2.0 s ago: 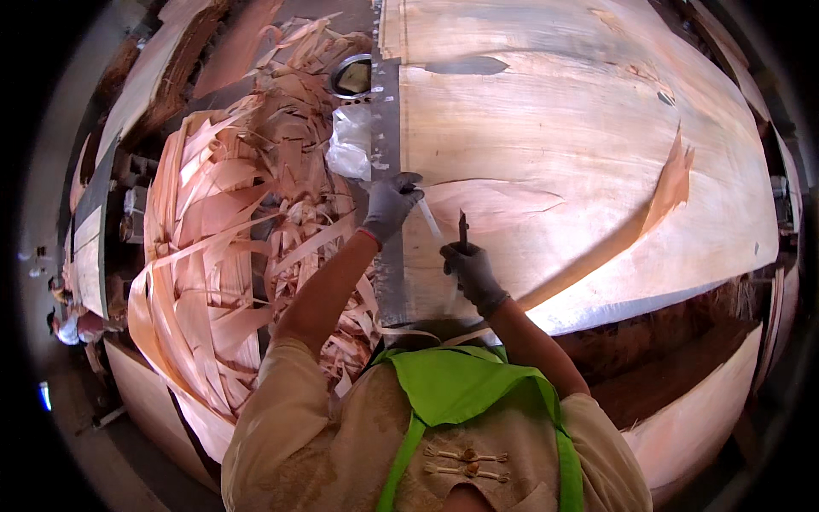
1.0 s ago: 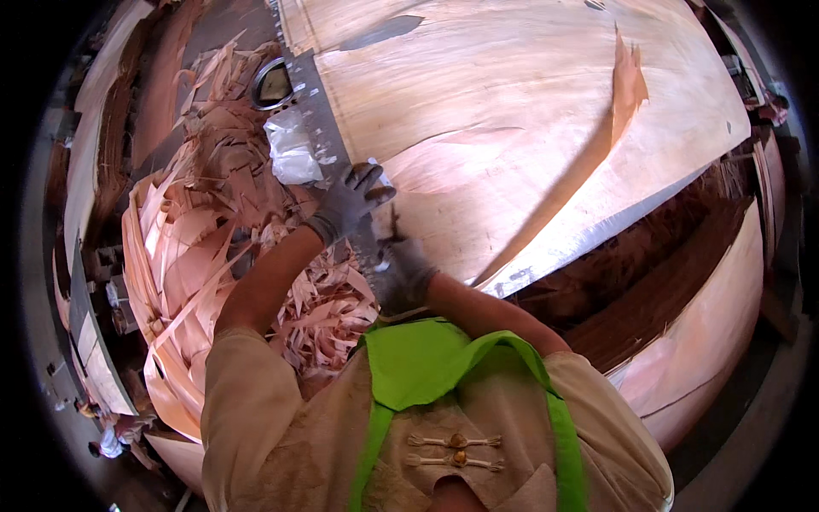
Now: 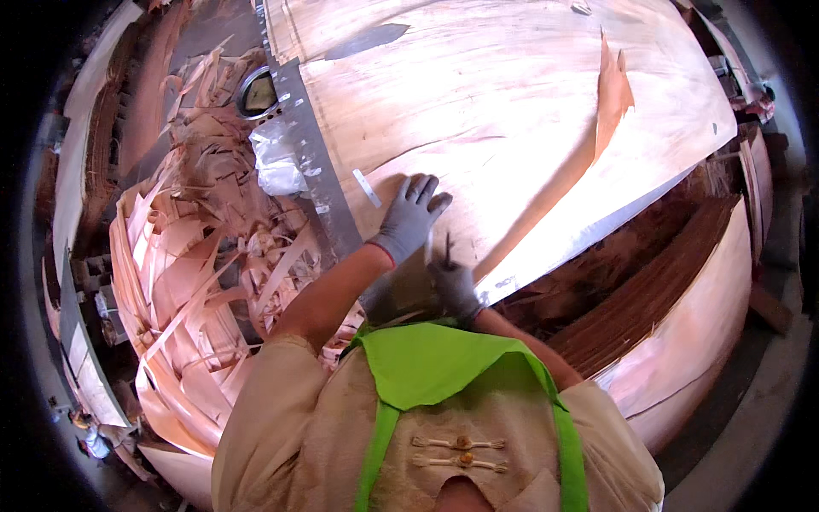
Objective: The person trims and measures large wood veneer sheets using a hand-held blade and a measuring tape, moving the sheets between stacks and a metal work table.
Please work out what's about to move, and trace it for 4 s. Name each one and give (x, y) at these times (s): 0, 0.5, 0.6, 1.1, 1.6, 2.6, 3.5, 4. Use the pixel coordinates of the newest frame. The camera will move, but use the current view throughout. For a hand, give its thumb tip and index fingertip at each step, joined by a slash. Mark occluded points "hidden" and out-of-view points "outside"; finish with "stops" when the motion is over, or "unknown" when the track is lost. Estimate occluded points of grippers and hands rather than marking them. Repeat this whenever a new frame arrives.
dark hand-held blade: (448, 250) (461, 134) (464, 136) (520, 145) (506, 122) (624, 135) hidden hidden
white tape strip: (430, 250) (438, 148) (443, 152) (501, 144) (506, 145) (515, 145) stops
left hand: (431, 214)/(446, 196) (417, 162)/(427, 144) (423, 165)/(435, 148) (453, 165)/(466, 154) (479, 150)/(498, 134) (465, 140)/(474, 113) (310, 187)/(299, 150) (332, 178)/(322, 152)
right hand: (431, 262)/(431, 267) (447, 149)/(448, 155) (448, 152)/(449, 159) (499, 156)/(499, 162) (495, 130)/(501, 132) (613, 141)/(606, 138) unknown

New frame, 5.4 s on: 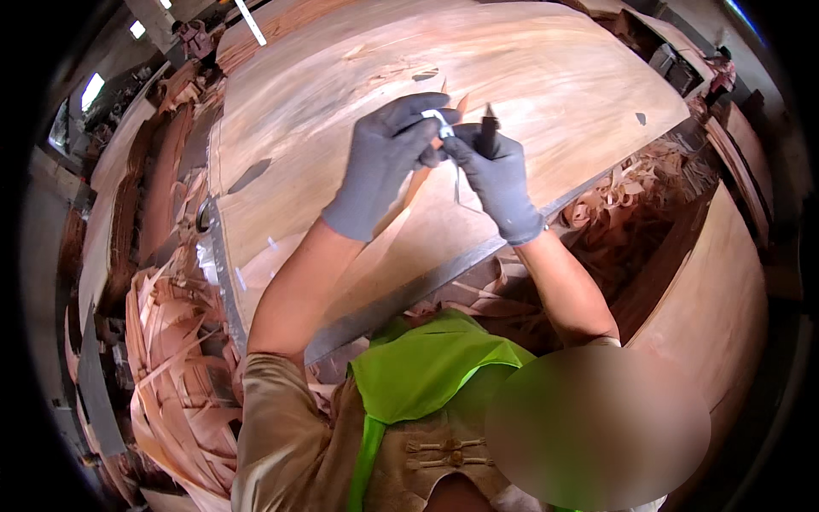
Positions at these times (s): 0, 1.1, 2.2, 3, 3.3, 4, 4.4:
dark hand-held blade: (488, 132) (604, 332) (667, 206) (620, 136) (675, 144) (634, 111) (636, 98)
long orange veneer strip: (412, 192) (402, 20) (559, 146) (584, 147) (626, 151) (615, 140) (616, 138)
left hand: (435, 121)/(441, 101) (405, 3)/(404, 5) (570, 150)/(575, 145) (589, 151)/(583, 137) (624, 150)/(622, 148) (630, 139)/(621, 126) (624, 133)/(618, 122)
right hand: (448, 142)/(444, 134) (592, 345)/(597, 331) (666, 205)/(665, 207) (627, 135)/(621, 131) (679, 148)/(675, 145) (639, 113)/(637, 112) (640, 102)/(636, 98)

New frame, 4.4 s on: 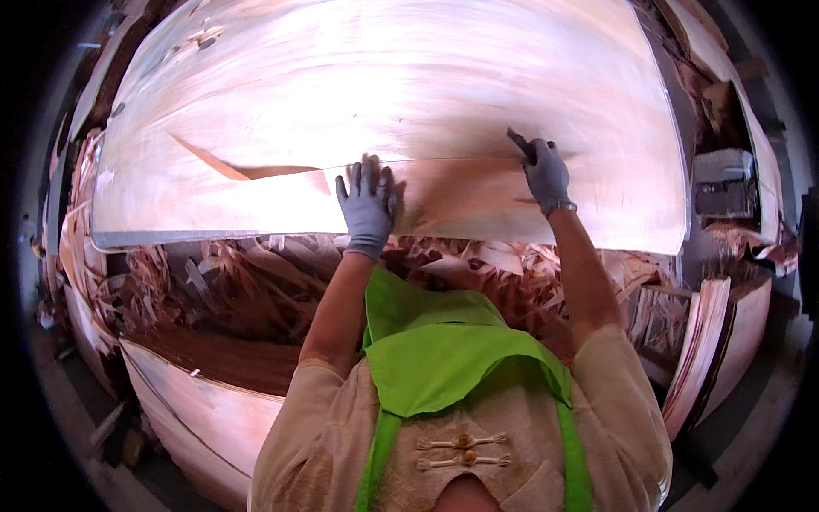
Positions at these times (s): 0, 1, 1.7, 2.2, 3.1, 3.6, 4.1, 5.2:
dark hand-held blade: (521, 145) (512, 174) (412, 177) (419, 186) (577, 156) (552, 173) (524, 166) (479, 163)
long orange veneer strip: (358, 189) (351, 188) (335, 183) (346, 185) (364, 187) (365, 188) (367, 189) (298, 246)
left hand: (390, 190)/(387, 166) (385, 189)/(381, 172) (386, 183)/(373, 164) (407, 201)/(393, 170) (415, 207)/(424, 178) (417, 204)/(423, 178) (417, 203)/(424, 178) (313, 266)/(312, 259)
right hand: (521, 156)/(521, 144) (522, 184)/(525, 178) (424, 191)/(427, 182) (428, 195)/(428, 185) (593, 153)/(591, 152) (559, 184)/(561, 174) (525, 182)/(528, 169) (485, 183)/(490, 167)

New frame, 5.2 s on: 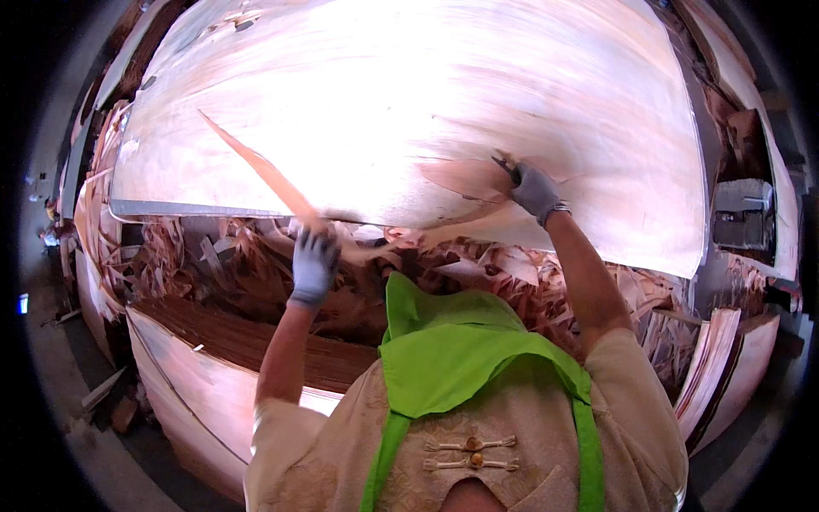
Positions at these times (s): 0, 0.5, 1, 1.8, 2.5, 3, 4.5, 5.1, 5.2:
dark hand-held blade: (507, 168) (505, 166) (557, 163) (552, 186) (536, 257) (512, 216) (539, 327) (518, 225) (508, 211)
white tape strip: hidden hidden hidden hidden hidden hidden (520, 336) (491, 228) (481, 204)
leaf-shaped veneer patch: (461, 178) (483, 174) (508, 178) (497, 178) (487, 177) stops
thin pointed veneer sliver: hidden hidden hidden (509, 167) (522, 235) hidden hidden hidden hidden
left hand: (333, 253)/(333, 246) (446, 211)/(454, 184) (454, 205)/(463, 178) (504, 198)/(505, 192) (464, 216)/(471, 200) (474, 244)/(483, 227) (438, 212)/(454, 195) stops
right hand: (511, 188)/(517, 173) (511, 187)/(516, 174) (565, 177)/(569, 170) (524, 203)/(534, 199) (533, 264)/(533, 255) (496, 231)/(497, 235) (538, 343)/(532, 344) (502, 239)/(497, 240) (489, 220)/(486, 225)

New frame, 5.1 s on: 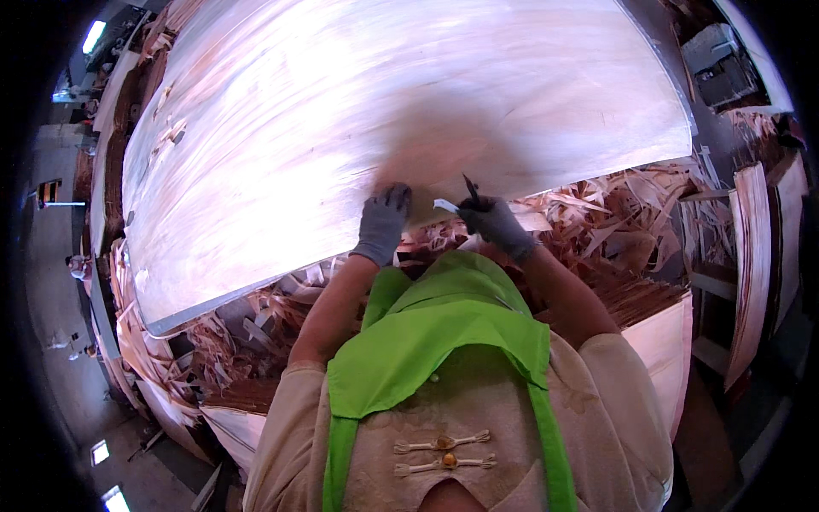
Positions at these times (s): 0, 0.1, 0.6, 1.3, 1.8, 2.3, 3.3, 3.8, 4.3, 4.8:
dark hand-held blade: (471, 191) (458, 182) (447, 179) (437, 240) (400, 171) (401, 170) (450, 150) (502, 127) (575, 196) (566, 123)
large pale veneer sheet with holes: (346, 102) (346, 102) (346, 102) (346, 102) (346, 102) (346, 102) (346, 102) (346, 102) (346, 102) (355, 81)
white tape strip: (447, 206) (428, 189) (412, 184) (408, 248) (368, 190) (378, 224) (426, 159) (476, 124) (482, 134) (482, 134)
left hand: (397, 211)/(406, 190) (399, 211)/(406, 190) (407, 210)/(414, 188) (415, 213)/(430, 191) (344, 190)/(354, 172) (358, 194)/(368, 177) (409, 172)/(426, 154) (439, 153)/(460, 132) (457, 153)/(473, 130) (335, 219)/(332, 213)
right hand: (461, 212)/(459, 214) (443, 200)/(444, 205) (432, 187)/(447, 187) (420, 250)/(419, 253) (381, 184)/(384, 186) (382, 184)/(386, 187) (430, 164)/(433, 164) (483, 132)/(489, 135) (555, 181)/(565, 191) (544, 123)/(541, 128)

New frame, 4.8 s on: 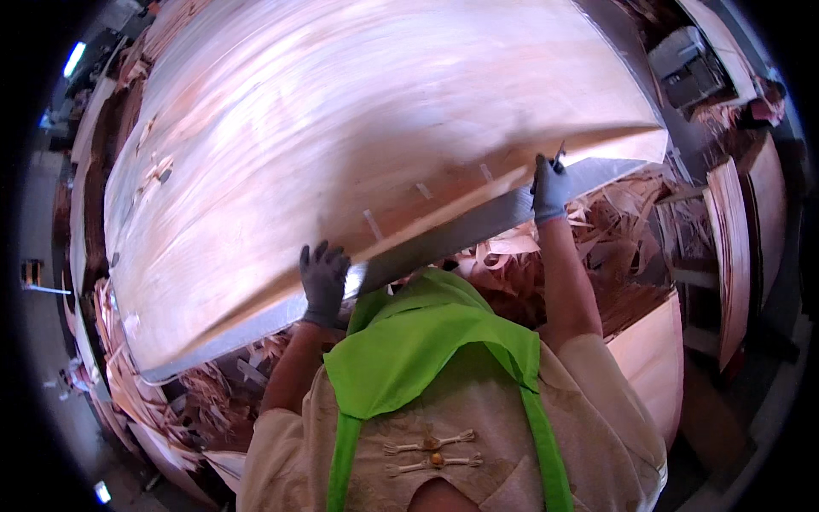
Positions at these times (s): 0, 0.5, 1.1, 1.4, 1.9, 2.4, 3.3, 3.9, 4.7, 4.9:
dark hand-held blade: (559, 156) (485, 165) (497, 159) (502, 156) (541, 162) (486, 207) (431, 252) (398, 279) (413, 281) (376, 256)
large pale veneer sheet with holes: (339, 115) (312, 86) (273, 142) (231, 146) (232, 142) (213, 155) (256, 213) (210, 238) (189, 265) (189, 265)
left hand: (347, 264)/(343, 257) (312, 186)/(309, 185) (312, 268)/(312, 263) (252, 271)/(265, 268) (208, 288)/(216, 282) (202, 337)/(201, 328) (298, 394)/(299, 395) (201, 358)/(211, 352) (210, 376)/(212, 374) (139, 403)/(134, 398)
right hand: (539, 158)/(536, 162) (478, 166)/(477, 166) (512, 201)/(510, 207) (491, 153)/(476, 169) (501, 138)/(496, 139) (487, 187)/(491, 199) (530, 303)/(533, 297) (382, 270)/(383, 272) (385, 245)/(390, 247) (349, 229)/(359, 228)

